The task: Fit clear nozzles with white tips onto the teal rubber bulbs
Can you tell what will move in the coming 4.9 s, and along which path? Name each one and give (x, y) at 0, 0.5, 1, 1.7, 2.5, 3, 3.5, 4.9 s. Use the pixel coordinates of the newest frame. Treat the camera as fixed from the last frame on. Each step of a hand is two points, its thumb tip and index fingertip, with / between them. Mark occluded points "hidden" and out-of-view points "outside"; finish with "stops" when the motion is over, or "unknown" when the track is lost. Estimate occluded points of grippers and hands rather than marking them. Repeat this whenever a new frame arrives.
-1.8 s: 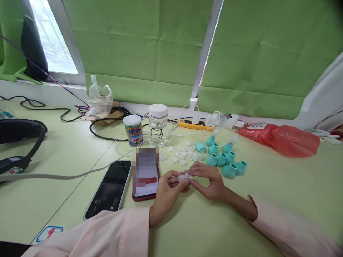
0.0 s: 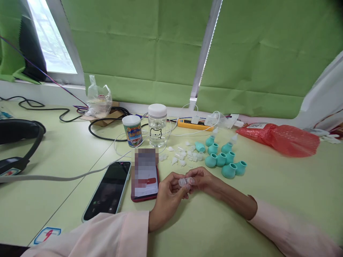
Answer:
teal rubber bulb: (211, 161) (211, 161) (211, 161) (194, 183) (199, 189) (200, 188) (202, 190) (201, 196)
clear plastic nozzle: (186, 182) (186, 187) (186, 186) (180, 176) (186, 178) (185, 181) (187, 185) (187, 187)
left hand: (193, 185)/(187, 181) (194, 188)/(185, 187) (193, 188)/(189, 185) (183, 178)/(183, 169) (183, 176)/(186, 184) (186, 178)/(182, 172) (195, 186)/(192, 184) (196, 193)/(190, 188)
right hand: (190, 182)/(186, 182) (191, 171)/(188, 163) (211, 160)/(210, 157) (191, 190)/(186, 180) (193, 189)/(193, 188) (196, 188)/(197, 189) (198, 190)/(198, 190) (196, 188)/(188, 191)

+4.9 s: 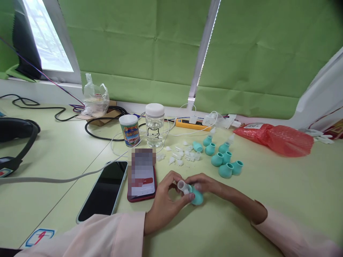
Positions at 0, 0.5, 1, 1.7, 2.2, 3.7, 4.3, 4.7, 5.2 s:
teal rubber bulb: (196, 196) (176, 190) (175, 191) (175, 193) (175, 198) (254, 140) (243, 157) stops
clear plastic nozzle: (184, 187) (184, 179) (183, 181) (185, 184) (184, 184) (264, 131) (250, 150) stops
white nozzle tip: (180, 162) (180, 162) (190, 168) (190, 178) (189, 178) (270, 128) (254, 146) stops
left hand: (193, 193)/(187, 188) (185, 183)/(188, 181) (187, 184)/(188, 187) (188, 187)/(188, 199) (186, 184)/(184, 201) (186, 188)/(192, 186) (187, 193)/(191, 193) stops
right hand: (193, 188)/(185, 191) (180, 166)/(177, 161) (190, 172)/(188, 166) (193, 183)/(191, 178) (191, 179)/(191, 176) (269, 125)/(275, 124) (246, 128)/(248, 125) (186, 166)/(180, 161) (181, 170)/(179, 173)

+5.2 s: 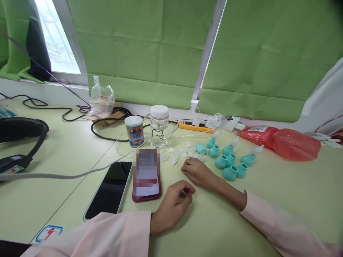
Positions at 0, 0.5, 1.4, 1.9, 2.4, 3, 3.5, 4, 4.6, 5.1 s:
clear plastic nozzle: hidden hidden hidden (183, 170) (184, 178) (184, 178) (184, 180) (185, 182) stops
left hand: (192, 196)/(196, 197) (190, 196)/(195, 197) (189, 195)/(195, 196) (185, 177)/(183, 171) (188, 180)/(184, 175) (190, 180)/(186, 178) (190, 182)/(186, 180) (191, 182)/(186, 182) (191, 183)/(186, 182) (191, 184)/(184, 184)
right hand: (185, 171)/(183, 174) (181, 156)/(175, 157) (178, 154)/(179, 152) (183, 171)/(183, 170) (191, 177)/(187, 172) (186, 176)/(181, 170) (189, 176)/(179, 172) (189, 179)/(179, 175) (190, 180)/(179, 177) (193, 181)/(179, 176)

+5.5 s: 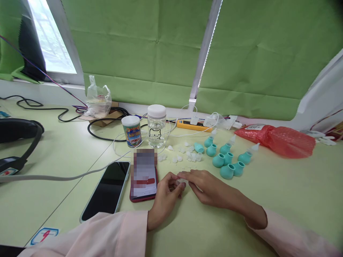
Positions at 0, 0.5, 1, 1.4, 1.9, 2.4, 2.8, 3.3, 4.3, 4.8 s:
teal rubber bulb: (199, 148) (199, 148) (199, 148) (199, 148) (199, 144) (198, 176) (199, 179) (198, 182) (203, 192) (205, 196)
clear plastic nozzle: (182, 182) (183, 179) (184, 180) (183, 179) (180, 175) (182, 175) (184, 179) (185, 182) (187, 186) (188, 186)
left hand: (186, 183)/(181, 185) (188, 182)/(183, 182) (189, 184)/(182, 183) (186, 182)/(184, 175) (183, 179)/(181, 172) (183, 176)/(185, 175) (185, 178)/(187, 179) (190, 183)/(190, 184) (193, 192)/(194, 188) (194, 191)/(195, 191)
right hand: (192, 186)/(175, 179) (183, 172)/(183, 179) (183, 172)/(182, 174) (201, 145)/(198, 137) (199, 146)/(196, 138) (200, 183)/(191, 174) (195, 181)/(190, 175) (196, 186)/(190, 183) (198, 201)/(192, 197) (200, 200)/(192, 195)

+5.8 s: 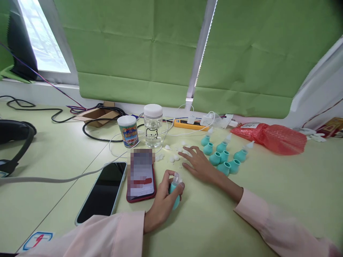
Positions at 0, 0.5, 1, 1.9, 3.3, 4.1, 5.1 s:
teal rubber bulb: (175, 196) (174, 195) (173, 190) (177, 194) (175, 190) (196, 143) (196, 143)
clear plastic nozzle: (177, 179) (179, 179) (181, 177) (186, 188) (182, 181) (199, 135) (199, 135)
white nozzle tip: hidden hidden (187, 170) (191, 184) (186, 174) (201, 131) (201, 131)
left hand: (183, 182)/(180, 180) (183, 181)/(183, 186) (184, 181)/(185, 189) (191, 193)/(192, 197) (187, 184)/(188, 187) (180, 190)/(183, 180) (181, 182)/(180, 173)
right hand: (185, 163)/(179, 154) (179, 161)/(177, 161) (188, 174)/(186, 169) (197, 189)/(190, 184) (190, 172)/(186, 169) (200, 130)/(200, 129) (187, 161)/(183, 157)

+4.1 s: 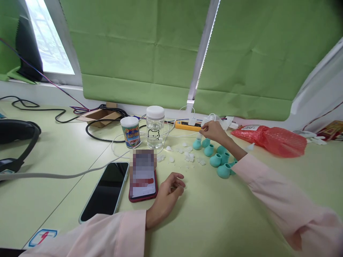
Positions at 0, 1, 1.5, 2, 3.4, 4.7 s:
clear plastic nozzle: hidden (188, 159) (184, 184) (184, 182) (187, 182) (184, 183)
left hand: (181, 190)/(184, 180) (182, 182)/(181, 174) (187, 186)/(184, 186) (189, 185)/(183, 182) (191, 186)/(187, 183) (190, 185)/(185, 184)
right hand: (201, 131)/(201, 131) (188, 162)/(184, 158) (189, 164)/(187, 160) (190, 172)/(187, 173) (192, 184)/(188, 176) (224, 169)/(220, 164)

